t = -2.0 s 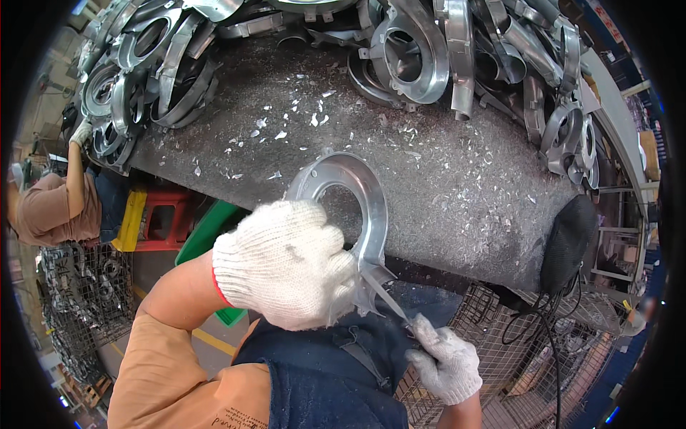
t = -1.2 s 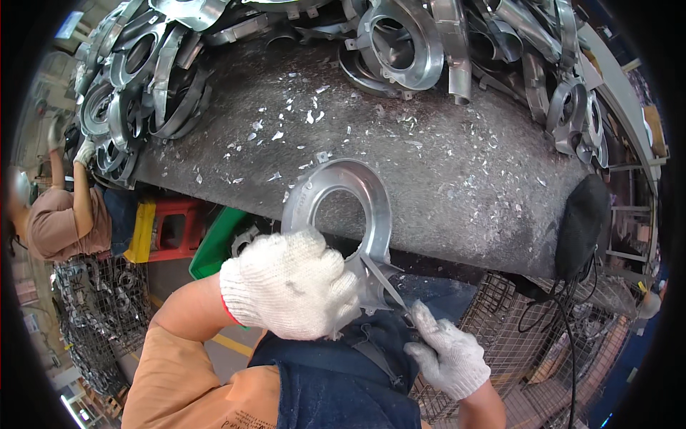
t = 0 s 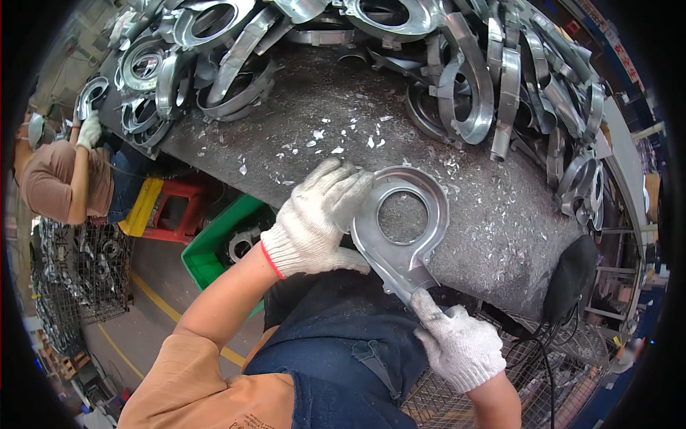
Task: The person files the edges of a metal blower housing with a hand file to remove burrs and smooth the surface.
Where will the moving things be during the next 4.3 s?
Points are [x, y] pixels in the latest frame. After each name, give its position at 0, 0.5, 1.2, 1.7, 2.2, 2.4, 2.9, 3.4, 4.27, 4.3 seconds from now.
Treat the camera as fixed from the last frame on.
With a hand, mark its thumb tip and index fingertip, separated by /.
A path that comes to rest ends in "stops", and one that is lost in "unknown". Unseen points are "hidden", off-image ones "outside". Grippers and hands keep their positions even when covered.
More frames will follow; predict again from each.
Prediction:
silver metal blower housing: [397, 250] [402, 250] [401, 248] [402, 251] [406, 252] [407, 253] [408, 254] [433, 262] [417, 241] [416, 243]
flat hand file: [409, 290] [419, 280] [408, 250] [424, 224] [428, 226] [437, 228] [452, 230] [468, 250] [502, 300] [499, 300]
left hand: [364, 267]/[369, 176] [366, 253]/[370, 177] [373, 250]/[373, 179] [370, 251]/[373, 180] [372, 254]/[376, 179] [373, 255]/[376, 179] [378, 251]/[380, 184] [411, 292]/[406, 281] [393, 289]/[385, 280] [389, 290]/[381, 281]
right hand: [420, 340]/[418, 293] [425, 338]/[425, 289] [423, 309]/[425, 263] [432, 283]/[438, 236] [441, 283]/[444, 235] [450, 289]/[454, 241] [459, 288]/[468, 241] [473, 314]/[484, 265] [457, 320]/[491, 294] [453, 318]/[485, 296]

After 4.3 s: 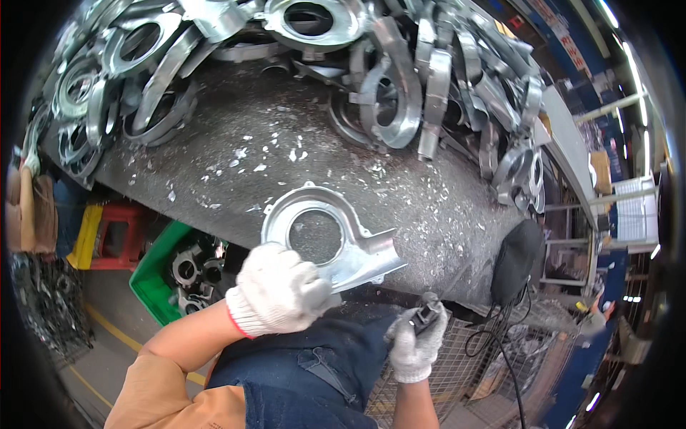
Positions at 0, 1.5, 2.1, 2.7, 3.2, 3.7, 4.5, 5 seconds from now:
silver metal blower housing: [347, 252] [349, 258] [364, 264] [360, 267] [358, 267] [360, 270] [355, 250] [345, 274]
flat hand file: [442, 294] [382, 286] [390, 296] [385, 307] [384, 295] [402, 292] [343, 291] [335, 365]
left hand: [328, 300]/[318, 293] [315, 302]/[309, 298] [358, 315]/[340, 316] [356, 317]/[339, 321] [358, 319]/[340, 320] [351, 321]/[330, 321] [314, 266]/[315, 274] [325, 318]/[304, 293]
right hand: [398, 317]/[427, 291] [368, 316]/[387, 297] [375, 312]/[391, 302] [368, 338]/[367, 330] [363, 329]/[365, 318] [382, 313]/[392, 304] [343, 304]/[356, 290] [356, 377]/[351, 362]

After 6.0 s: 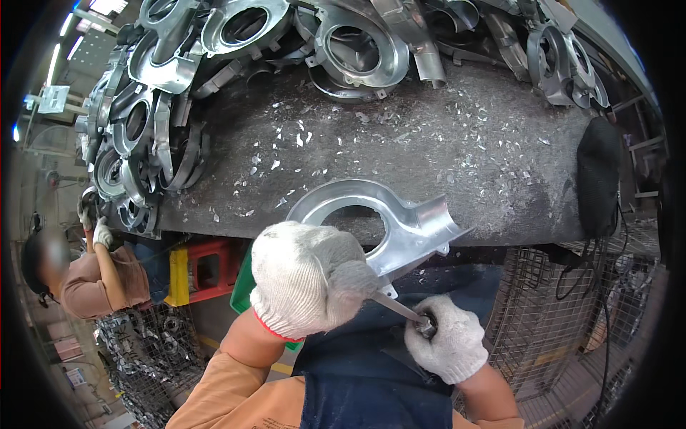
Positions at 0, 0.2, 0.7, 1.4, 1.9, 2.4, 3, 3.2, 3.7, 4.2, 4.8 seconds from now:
silver metal blower housing: [392, 234] [393, 227] [389, 228] [392, 226] [391, 227] [394, 226] [387, 230] [351, 189] [384, 182] [383, 206] [359, 212]
flat hand file: [405, 311] [414, 303] [426, 292] [409, 279] [411, 284] [409, 278] [398, 301] [392, 336] [429, 260] [438, 286] [440, 282]
left hand: [361, 272]/[358, 271] [359, 265]/[360, 264] [359, 253]/[357, 248] [360, 247]/[351, 247] [370, 249]/[365, 241] [370, 244]/[357, 248] [347, 261]/[338, 270] [354, 256]/[346, 246] [332, 261]/[334, 236] [372, 315]/[370, 298] [389, 319]/[380, 308]
right hand: [412, 322]/[422, 310] [414, 317]/[427, 305] [446, 301]/[456, 285] [424, 292]/[439, 278] [427, 302]/[441, 287] [418, 295]/[431, 282] [408, 339]/[405, 325] [410, 372]/[401, 352] [413, 303]/[424, 286] [412, 323]/[417, 312] [426, 291]/[435, 283]

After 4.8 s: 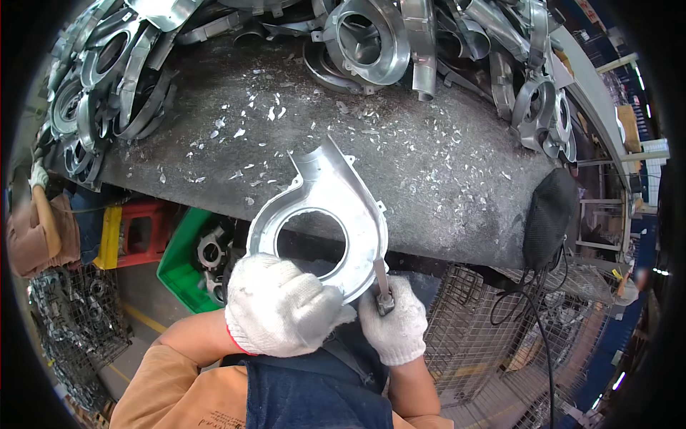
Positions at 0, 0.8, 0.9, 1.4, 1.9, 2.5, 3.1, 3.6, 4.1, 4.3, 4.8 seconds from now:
silver metal blower housing: [319, 202] [313, 201] [311, 202] [318, 197] [322, 198] [338, 174] [314, 214] [316, 220] [295, 202] [301, 203] [292, 199]
flat hand file: [383, 284] [381, 280] [381, 276] [370, 289] [384, 273] [400, 272] [396, 282] [367, 298] [362, 314] [349, 307] [351, 310]
left hand: [334, 314]/[328, 303] [329, 314]/[318, 303] [322, 315]/[312, 305] [311, 310]/[308, 295] [314, 312]/[311, 297] [293, 268]/[304, 238] [332, 313]/[317, 288] [321, 309]/[310, 274] [277, 302]/[287, 280] [274, 312]/[290, 287] [285, 304]/[279, 279]
right hand: [367, 291]/[377, 285] [372, 284]/[381, 278] [371, 283]/[380, 278] [353, 321]/[358, 310] [369, 289]/[377, 283] [372, 302]/[383, 293] [368, 291]/[377, 282] [350, 312]/[352, 303] [372, 333]/[371, 322] [374, 319]/[370, 311] [363, 318]/[366, 312]

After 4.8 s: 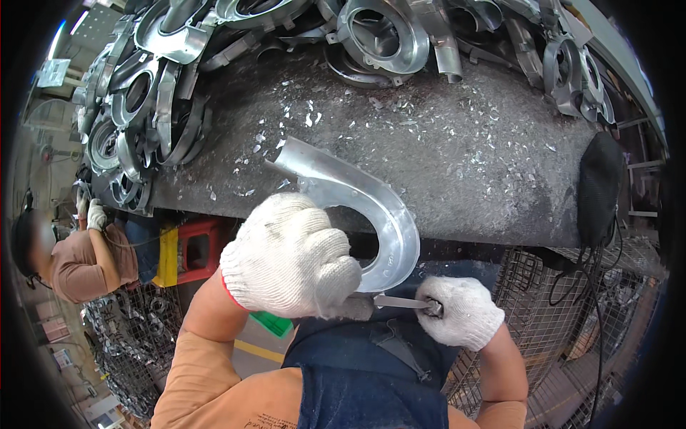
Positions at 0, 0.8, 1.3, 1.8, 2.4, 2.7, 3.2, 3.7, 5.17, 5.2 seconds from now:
silver metal blower housing: [337, 198] [346, 192] [348, 191] [341, 196] [349, 197] [337, 167] [333, 172] [333, 172] [341, 202] [341, 203]
flat hand file: [409, 304] [411, 270] [415, 268] [414, 262] [419, 288] [454, 299] [403, 307] [390, 297] [433, 247] [438, 245]
left hand: [339, 301]/[332, 277] [369, 295]/[340, 253] [363, 289]/[347, 257] [349, 287]/[330, 255] [372, 291]/[352, 274] [396, 267]/[391, 242] [405, 304]/[418, 301] [393, 289]/[406, 284] [382, 280]/[371, 248] [382, 281]/[372, 248]
right hand: [421, 311]/[424, 305] [426, 274]/[434, 265] [423, 272]/[429, 266] [415, 271]/[422, 265] [415, 321]/[413, 307] [447, 335]/[443, 321] [389, 332]/[407, 288] [391, 314]/[415, 273] [419, 278]/[431, 256] [422, 274]/[435, 252]

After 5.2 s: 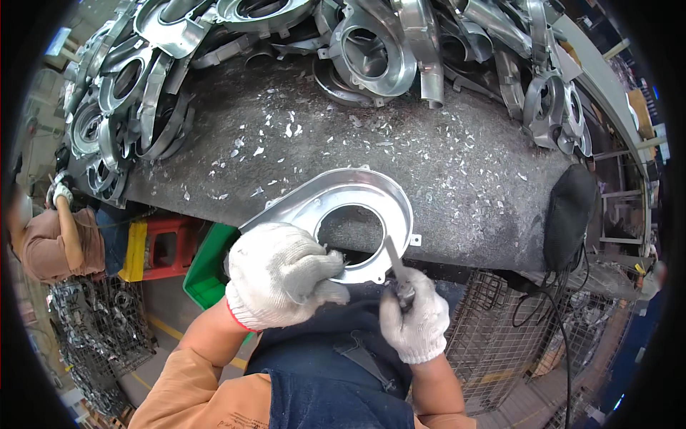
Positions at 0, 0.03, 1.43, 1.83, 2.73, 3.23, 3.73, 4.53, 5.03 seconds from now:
silver metal blower housing: [313, 218] [313, 218] [312, 222] [310, 218] [323, 212] [316, 223] [321, 231] [336, 241] [336, 237]
flat hand file: [398, 266] [402, 264] [398, 274] [418, 269] [401, 270] [394, 271] [395, 307] [384, 329] [394, 321]
left hand: [346, 294]/[338, 263] [346, 295]/[338, 264] [362, 283]/[351, 269] [363, 280]/[355, 260] [313, 264]/[308, 229] [284, 255]/[289, 241] [299, 270]/[304, 254] [266, 286]/[306, 258] [294, 282]/[313, 254]
right hand: [383, 295]/[395, 274] [386, 291]/[399, 271] [377, 303]/[391, 285] [403, 284]/[421, 273] [389, 296]/[402, 281] [386, 283]/[399, 273] [387, 349]/[386, 337] [404, 348]/[411, 334] [397, 337]/[406, 325]

